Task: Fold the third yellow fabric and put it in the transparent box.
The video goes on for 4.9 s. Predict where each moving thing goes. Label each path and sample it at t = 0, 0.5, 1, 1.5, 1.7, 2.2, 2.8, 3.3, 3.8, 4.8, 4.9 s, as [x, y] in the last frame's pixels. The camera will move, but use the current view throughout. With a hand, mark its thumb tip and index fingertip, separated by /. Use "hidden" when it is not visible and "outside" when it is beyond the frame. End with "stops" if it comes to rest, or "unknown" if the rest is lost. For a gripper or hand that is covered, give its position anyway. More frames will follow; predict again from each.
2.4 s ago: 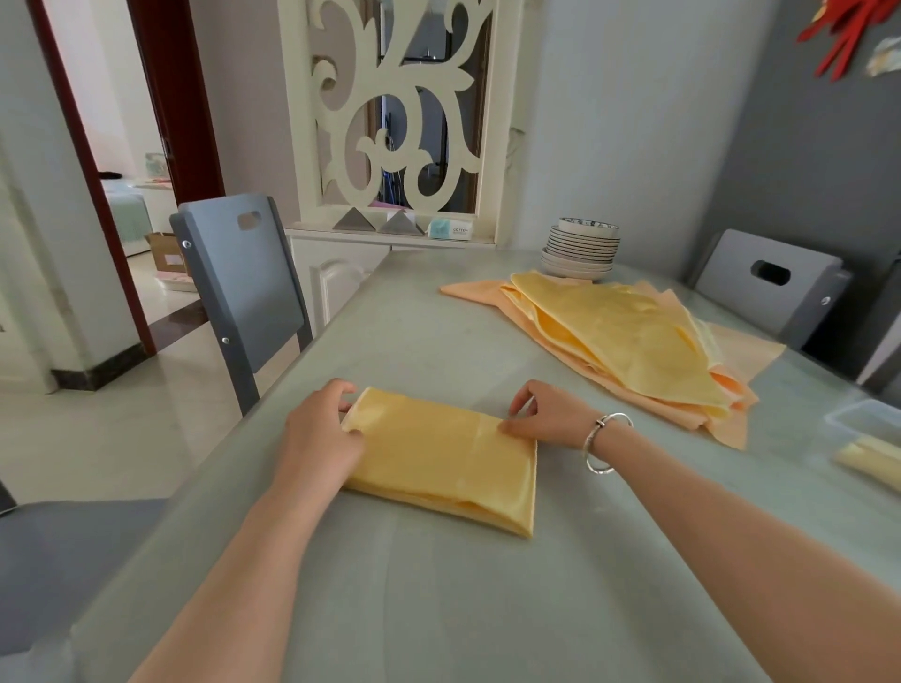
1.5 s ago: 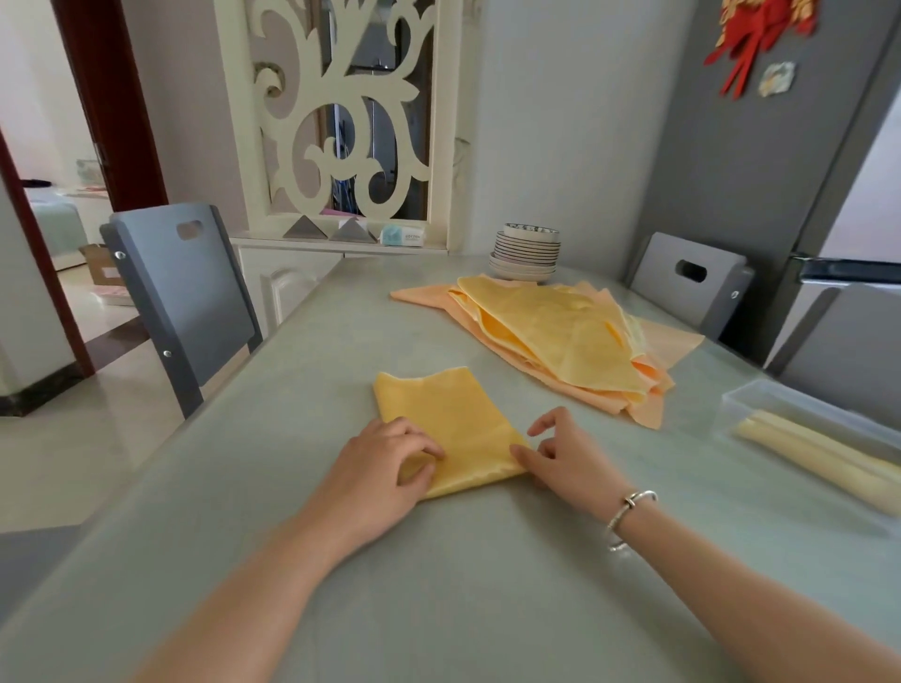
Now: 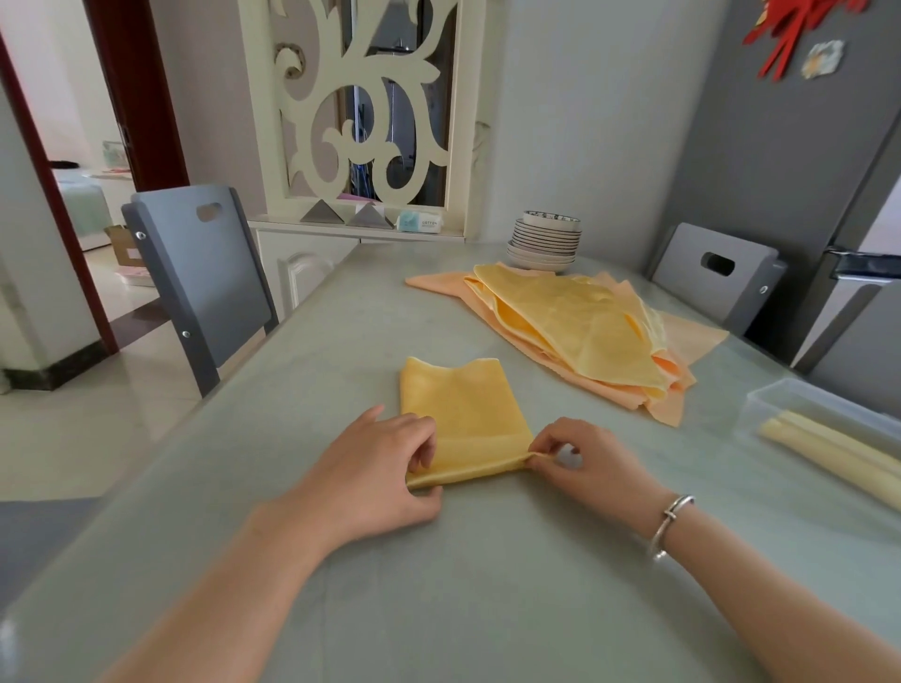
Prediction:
left hand: [442, 490]/[422, 463] [420, 443]/[417, 442] [419, 457]/[432, 455] [441, 464]/[434, 448] [420, 446]/[423, 447] [425, 437]/[411, 424] [424, 446]/[434, 435] [428, 431]/[413, 426] [429, 444]/[440, 437] stops
right hand: [529, 457]/[529, 458] [526, 440]/[531, 439] [542, 475]/[522, 461] [529, 440]/[511, 429] [529, 441]/[523, 442] [520, 428]/[525, 409] [535, 439]/[513, 426] [526, 433]/[532, 426] [530, 444]/[507, 426] [526, 434]/[509, 430] [529, 442]/[509, 430]

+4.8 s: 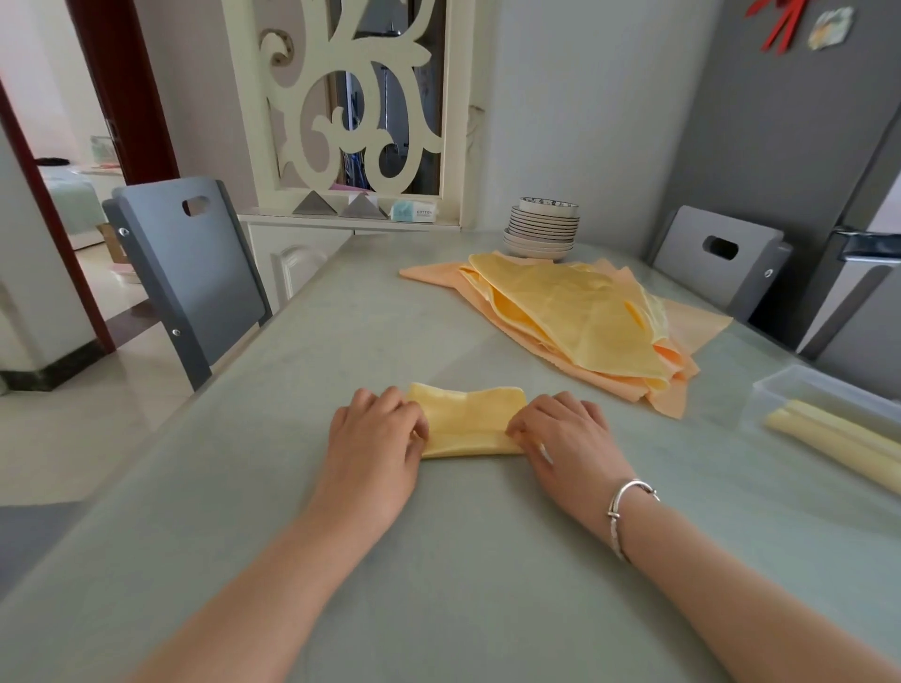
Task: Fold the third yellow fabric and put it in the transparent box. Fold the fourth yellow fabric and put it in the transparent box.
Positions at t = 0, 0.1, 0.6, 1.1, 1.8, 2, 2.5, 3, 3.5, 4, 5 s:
yellow satin cloth: [469, 423] [469, 422] [470, 436] [466, 435] [474, 447] [476, 447] [486, 444] [789, 374] [852, 428] [828, 442] [866, 453]
left hand: [418, 442]/[425, 436] [420, 441]/[426, 438] [413, 431]/[398, 436] [412, 444]/[422, 443] [419, 435]/[402, 426] [418, 445]/[442, 437] [434, 462]/[443, 452] [723, 350]/[741, 359] [882, 405]/[832, 414] [884, 413]/[804, 436] [743, 339]/[728, 362]
right hand: [523, 431]/[505, 427] [526, 439]/[505, 427] [524, 429]/[533, 422] [532, 450]/[510, 441] [528, 428]/[535, 419] [542, 450]/[519, 434] [544, 446]/[520, 432] outside/[883, 387] outside outside [862, 377]/[835, 396]

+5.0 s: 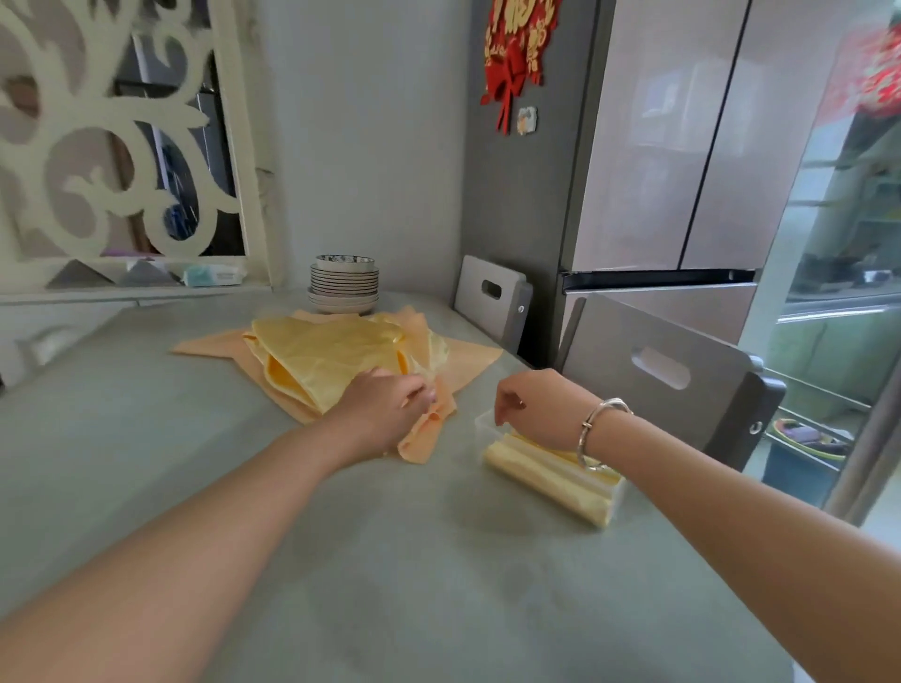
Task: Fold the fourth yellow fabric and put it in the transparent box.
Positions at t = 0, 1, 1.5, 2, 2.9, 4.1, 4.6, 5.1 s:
yellow satin cloth: [327, 352] [295, 385] [249, 461] [135, 454] [225, 606] [163, 553] [165, 550] [144, 516]
left hand: [433, 385]/[433, 406] [133, 492]/[136, 465] [145, 436]/[135, 442] [44, 264]/[18, 238] outside [213, 533]/[213, 483] [179, 551]/[191, 514] [147, 663]/[180, 569]
right hand: [517, 403]/[500, 424] [274, 466]/[256, 448] [172, 382]/[159, 395] [190, 232]/[185, 267] [406, 431]/[401, 443] [250, 540]/[301, 559] outside/[196, 653] [282, 528]/[288, 522]

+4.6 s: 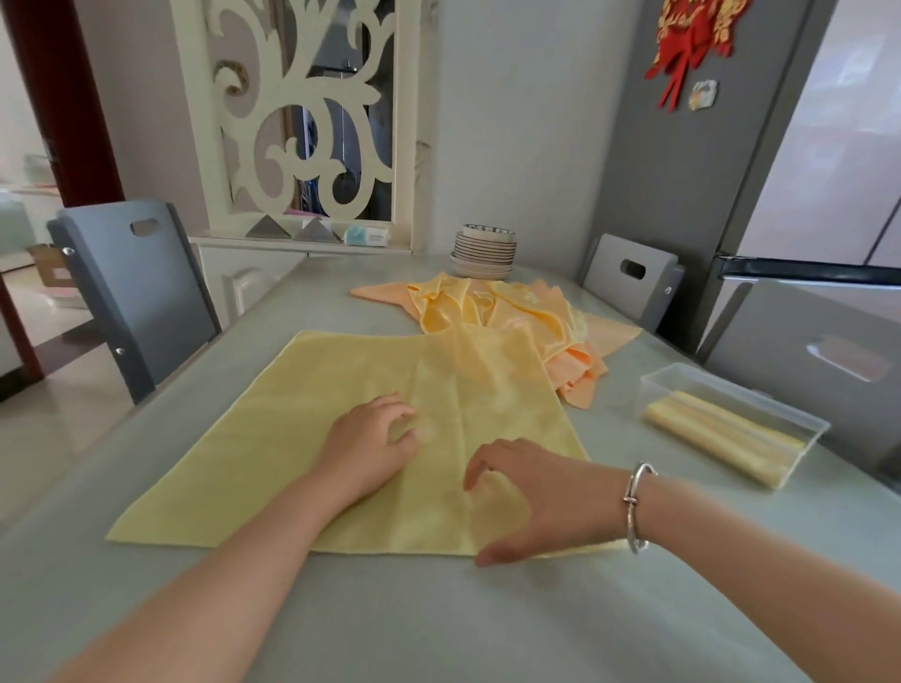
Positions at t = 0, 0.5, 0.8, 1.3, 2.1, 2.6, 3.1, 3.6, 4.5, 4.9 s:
yellow satin cloth: [401, 430] [380, 404] [404, 389] [409, 411] [413, 405] [412, 406] [396, 407] [391, 411] [412, 425] [416, 425]
left hand: [419, 429]/[418, 408] [423, 491]/[432, 438] [278, 416]/[285, 409] [267, 417]/[258, 426] [316, 378]/[309, 352] [387, 419]/[365, 387] [313, 391]/[309, 372] [315, 400]/[304, 375] [263, 428]/[304, 407] [271, 422]/[306, 417]
right hand: [475, 558]/[463, 490] [499, 427]/[503, 423] [513, 408]/[510, 405] [528, 418]/[534, 427] [527, 391]/[531, 396] [453, 407]/[466, 384] [444, 373]/[443, 347] [449, 343]/[436, 331] [539, 439]/[532, 435] [550, 450]/[538, 449]

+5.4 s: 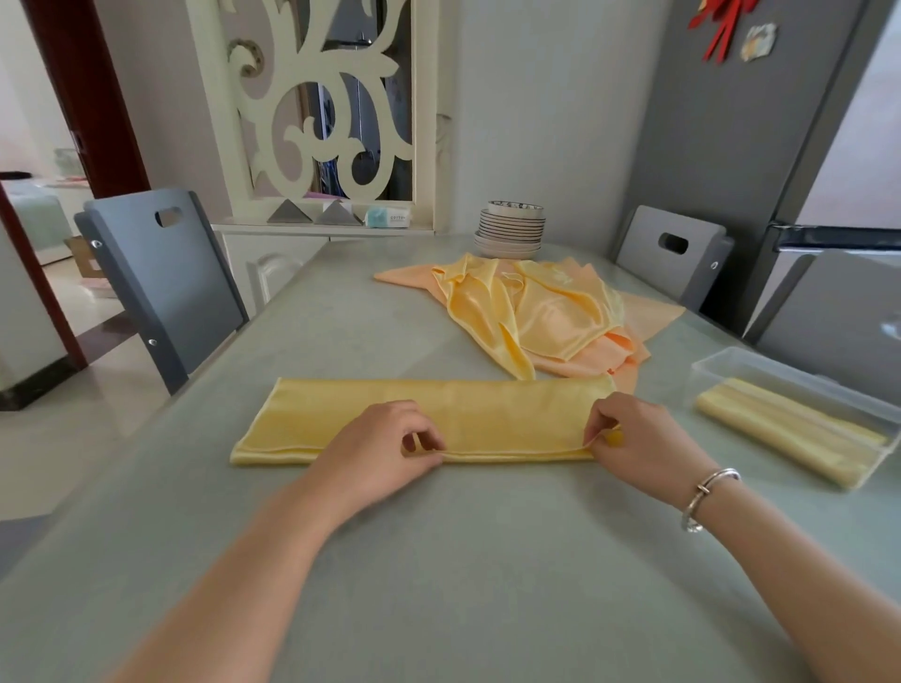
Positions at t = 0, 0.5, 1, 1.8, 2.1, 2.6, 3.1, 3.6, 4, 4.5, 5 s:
yellow satin cloth: [442, 420] [443, 419] [445, 419] [349, 426] [350, 424] [358, 432] [437, 404] [448, 411] [444, 404] stops
left hand: [447, 457]/[447, 449] [452, 444]/[445, 454] [461, 454]/[468, 457] [240, 381]/[270, 402] [278, 408]/[269, 394] [243, 417]/[251, 390] [409, 401]/[414, 396] [431, 436]/[428, 423] [417, 470]/[407, 452] [410, 432]/[398, 436] [411, 425]/[421, 425]
right hand: [597, 440]/[589, 442] [608, 411]/[630, 413] [609, 427]/[629, 441] [314, 381]/[326, 357] [339, 358]/[339, 358] [397, 395]/[415, 393] [487, 400]/[500, 410] [492, 465]/[483, 442] [508, 428]/[507, 430] [505, 424]/[509, 421] [501, 432]/[487, 433]

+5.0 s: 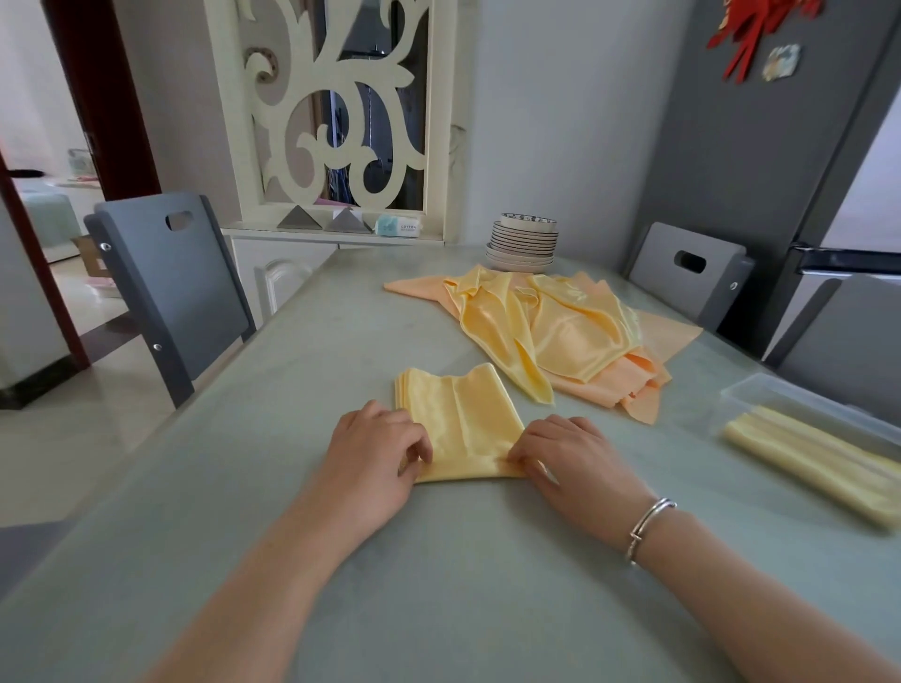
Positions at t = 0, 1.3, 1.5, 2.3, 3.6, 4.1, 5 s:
yellow satin cloth: [462, 425] [460, 422] [461, 420] [465, 426] [468, 433] [473, 443] [476, 457]
left hand: [427, 450]/[437, 450] [425, 438]/[438, 440] [430, 453]/[433, 439] [423, 444]/[409, 433] [430, 435]/[429, 434] [428, 446]/[414, 449] [426, 443]/[420, 447]
right hand: [521, 460]/[507, 460] [531, 465]/[511, 458] [520, 451]/[505, 435] [517, 433]/[523, 412] [526, 450]/[505, 437] [528, 436]/[536, 431] [526, 441]/[534, 438]

